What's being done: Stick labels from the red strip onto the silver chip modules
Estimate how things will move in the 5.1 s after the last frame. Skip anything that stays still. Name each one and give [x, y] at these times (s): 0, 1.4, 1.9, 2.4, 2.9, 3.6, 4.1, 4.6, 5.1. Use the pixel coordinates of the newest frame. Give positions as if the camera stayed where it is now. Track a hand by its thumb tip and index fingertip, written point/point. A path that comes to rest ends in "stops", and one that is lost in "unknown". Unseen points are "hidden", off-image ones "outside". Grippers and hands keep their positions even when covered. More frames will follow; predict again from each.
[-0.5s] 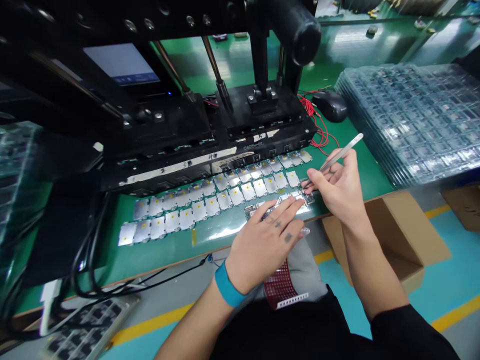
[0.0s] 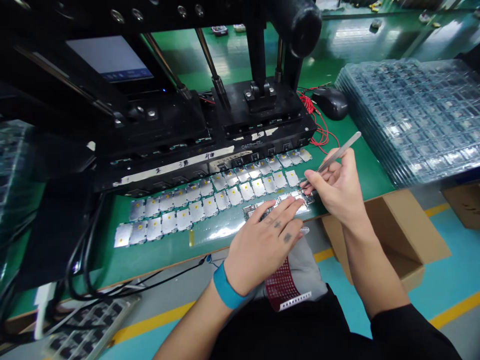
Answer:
metal tweezers: [332, 158] [352, 168] [341, 167] [342, 167] [343, 174] [368, 179] [352, 240] [337, 247] [332, 238]
red label strip: [281, 279] [279, 273] [281, 279] [284, 278] [282, 280] [283, 275] [266, 292] [267, 305] [271, 303]
left hand: [302, 232]/[299, 225] [300, 232]/[300, 226] [303, 233]/[298, 229] [303, 232]/[299, 228] [302, 232]/[299, 227] [303, 233]/[302, 230] [279, 226]/[270, 222] [265, 234]/[269, 227] [267, 234]/[270, 238]
right hand: [302, 172]/[324, 162] [316, 174]/[339, 169] [307, 178]/[330, 169] [307, 180]/[329, 171] [305, 188]/[326, 178] [330, 179]/[351, 176] [302, 239]/[289, 226] [272, 237]/[267, 233] [272, 235]/[271, 237]

